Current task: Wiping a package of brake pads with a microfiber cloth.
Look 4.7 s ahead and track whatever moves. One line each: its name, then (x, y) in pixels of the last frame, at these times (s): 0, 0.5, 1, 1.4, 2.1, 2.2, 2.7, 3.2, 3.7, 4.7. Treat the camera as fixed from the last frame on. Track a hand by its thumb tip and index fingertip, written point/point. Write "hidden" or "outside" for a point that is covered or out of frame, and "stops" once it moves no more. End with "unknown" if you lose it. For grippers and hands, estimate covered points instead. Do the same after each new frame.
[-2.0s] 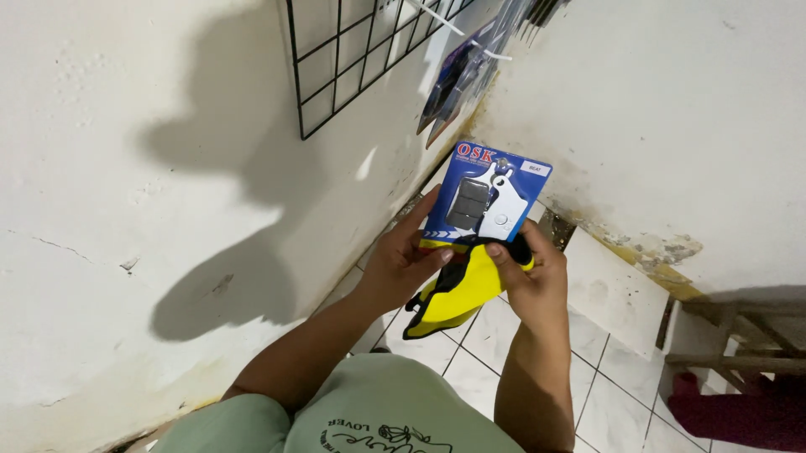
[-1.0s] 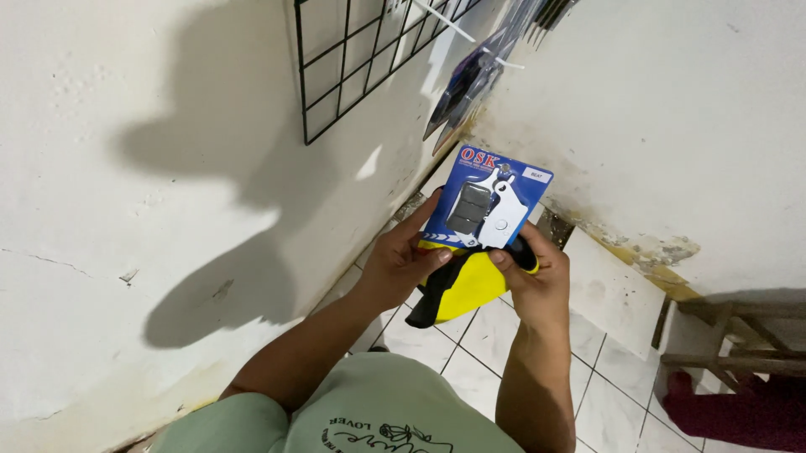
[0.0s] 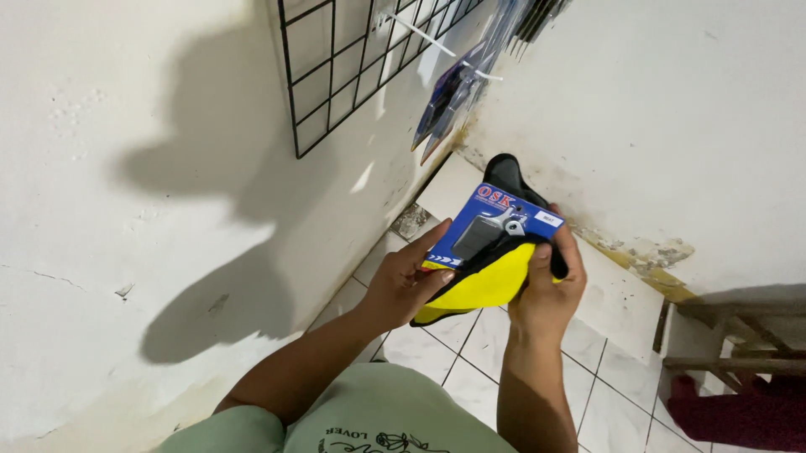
blue brake pad package: (491, 235) (478, 248) (455, 218) (462, 212) (458, 213) (457, 218) (457, 223) (447, 224) (448, 229) (437, 237)
yellow and black microfiber cloth: (495, 271) (492, 284) (443, 282) (457, 276) (449, 272) (448, 275) (455, 258) (448, 268) (454, 263) (458, 275)
left hand: (448, 276)/(447, 221) (425, 264)/(450, 223) (435, 238)/(410, 161) (441, 227)/(426, 142) (438, 234)/(406, 145) (435, 246)/(406, 152) (427, 257)/(429, 180) (421, 258)/(415, 176) (420, 262)/(418, 189) (420, 271)/(423, 198)
right hand: (548, 242)/(556, 212) (509, 256)/(529, 221) (472, 247)/(484, 226) (468, 247)/(491, 218) (483, 257)/(495, 222) (482, 255)/(491, 229) (493, 234)/(499, 202) (483, 236)/(482, 205) (488, 234)/(492, 210) (511, 236)/(491, 218)

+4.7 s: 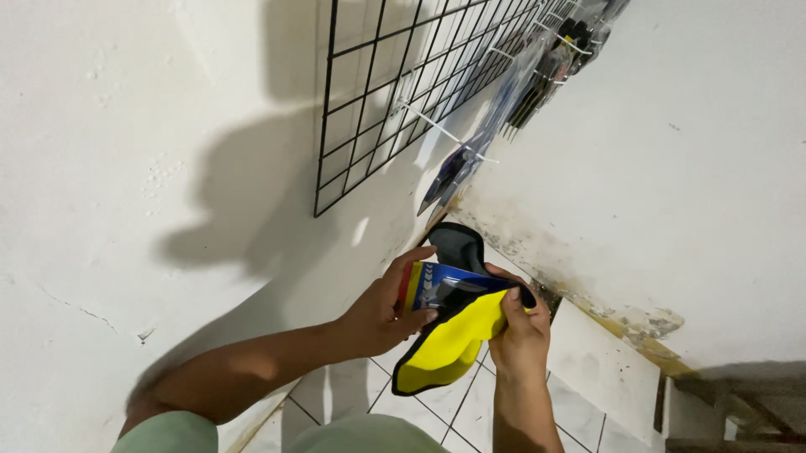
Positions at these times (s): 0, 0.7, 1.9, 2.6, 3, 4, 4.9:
left hand: (429, 320)/(432, 251) (430, 316)/(432, 248) (426, 304)/(417, 230) (429, 310)/(432, 249) (430, 311)/(435, 255) (430, 305)/(420, 238) (430, 313)/(434, 259)
right hand: (512, 289)/(492, 271) (506, 292)/(493, 272) (484, 303)/(478, 281) (495, 288)/(497, 262) (498, 287)/(494, 269) (487, 312)/(480, 306) (505, 288)/(492, 284)

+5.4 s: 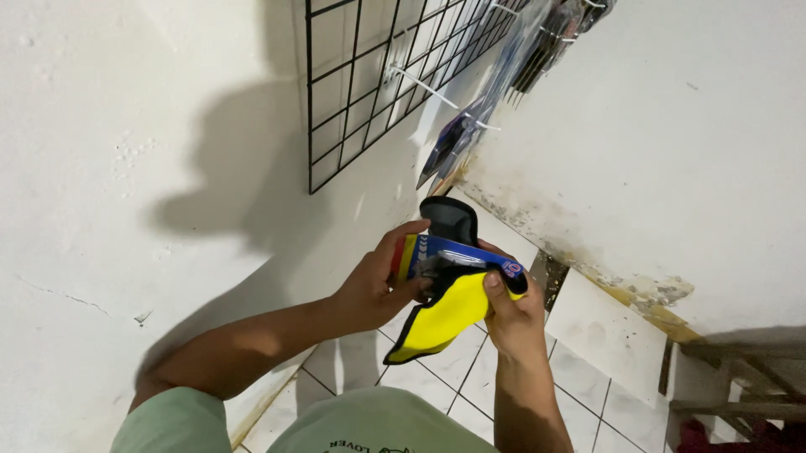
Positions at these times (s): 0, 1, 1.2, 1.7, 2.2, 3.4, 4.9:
blue brake pad package: (451, 260) (450, 259) (451, 258) (447, 254) (452, 269) (447, 257) (486, 225)
yellow and black microfiber cloth: (452, 306) (455, 318) (450, 314) (448, 316) (466, 314) (432, 314) (467, 281)
left hand: (426, 279)/(425, 221) (425, 279)/(421, 208) (422, 285)/(421, 221) (427, 270)/(418, 202) (433, 293)/(441, 237) (419, 270)/(425, 229) (453, 249)/(449, 187)
right hand: (490, 270)/(481, 243) (484, 297)/(481, 286) (498, 286)/(488, 279) (456, 293)/(470, 273) (487, 281)/(488, 253) (469, 280)/(465, 265) (511, 247)/(504, 242)

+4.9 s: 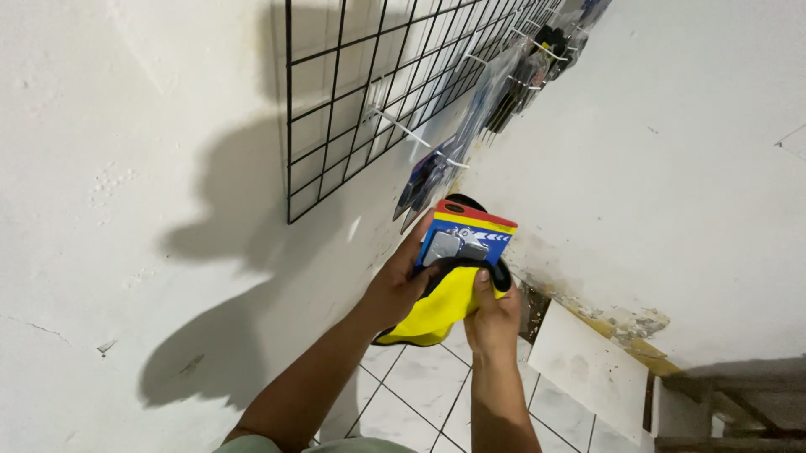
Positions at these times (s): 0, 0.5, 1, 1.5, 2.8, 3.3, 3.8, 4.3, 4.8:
blue brake pad package: (461, 247) (468, 251) (475, 263) (478, 270) (475, 270) (473, 272) (476, 280) stops
yellow and black microfiber cloth: (445, 302) (464, 293) (448, 322) (450, 335) (452, 327) (453, 325) (469, 312) (467, 316) (464, 317)
left hand: (430, 269)/(426, 210) (441, 287)/(442, 228) (448, 288)/(440, 230) (450, 299)/(452, 243) (448, 306)/(443, 243) (440, 306)/(435, 252) (441, 322)/(451, 274) (437, 324)/(448, 267) (439, 323)/(447, 268)
right hand: (486, 268)/(480, 264) (508, 264)/(507, 251) (465, 289)/(499, 265) (465, 300)/(518, 255) (474, 295)/(516, 251) (468, 296)/(516, 251) (490, 285)/(542, 237) (486, 291)/(542, 238) (487, 295)/(530, 243)

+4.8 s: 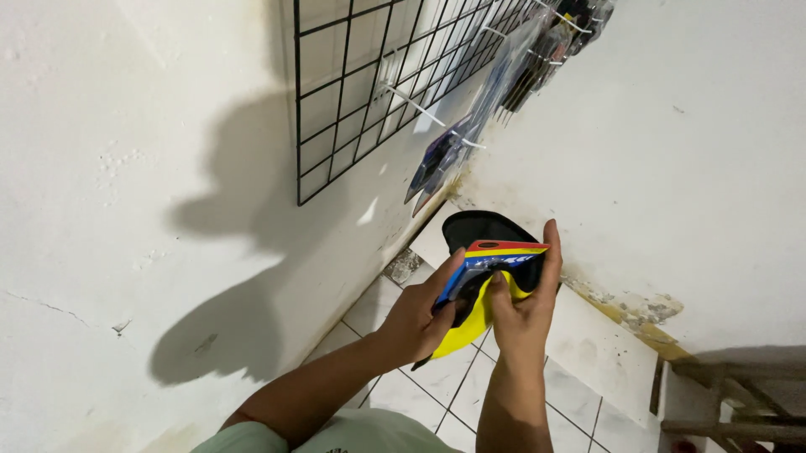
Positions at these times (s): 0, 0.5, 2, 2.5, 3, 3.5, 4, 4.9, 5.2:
blue brake pad package: (489, 266) (488, 268) (474, 259) (452, 258) (439, 321) (446, 303) (459, 311) (475, 272) (476, 264)
yellow and black microfiber cloth: (476, 303) (474, 311) (470, 315) (472, 314) (480, 321) (481, 321) (496, 326) (476, 316) (497, 298)
left hand: (449, 309)/(459, 253) (450, 315)/(460, 261) (449, 291)/(431, 218) (451, 301)/(402, 237) (439, 317)/(444, 321) (429, 303)/(440, 305) (446, 341)/(458, 322) (445, 295)/(458, 276) (459, 292)/(468, 271)
right hand: (501, 282)/(548, 228) (497, 274)/(542, 234) (502, 284)/(509, 268) (493, 287)/(498, 280) (487, 294)/(484, 289) (507, 288)/(495, 302) (503, 290)/(501, 294) (513, 290)/(510, 285) (523, 263)/(523, 261)

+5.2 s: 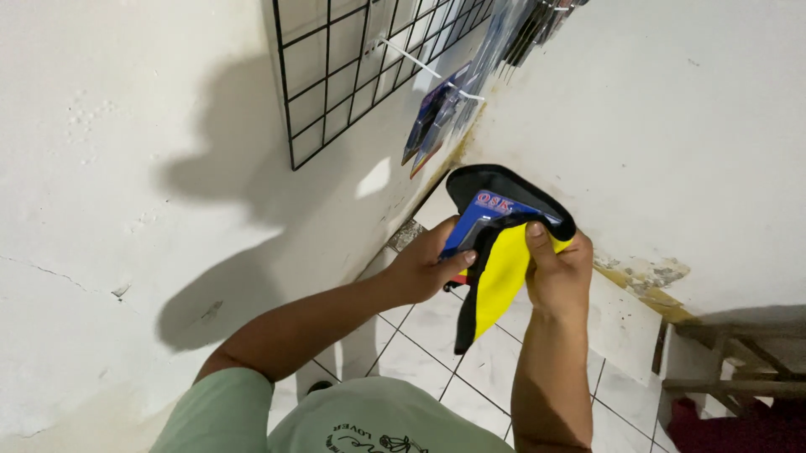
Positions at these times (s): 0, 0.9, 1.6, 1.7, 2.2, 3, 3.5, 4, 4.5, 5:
blue brake pad package: (485, 228) (491, 175) (496, 195) (496, 195) (496, 197) (498, 199) stops
yellow and black microfiber cloth: (506, 262) (467, 257) (463, 263) (465, 264) (468, 262) (465, 266) stops
left hand: (467, 257)/(476, 235) (459, 204)/(473, 172) (468, 222)/(482, 182) (467, 226)/(483, 186) (463, 225)/(481, 182) (463, 227)/(484, 190) (466, 225)/(484, 186) (466, 231)/(483, 188) (465, 226)/(483, 185) (463, 232)/(483, 194)
right hand: (534, 225)/(534, 223) (510, 215)/(509, 205) (496, 220)/(517, 206) (514, 214)/(521, 204) (524, 221)/(520, 212) (523, 230)/(522, 220) (506, 228)/(516, 219) (518, 224)/(519, 222) (514, 230)/(519, 222) (511, 230)/(518, 223)

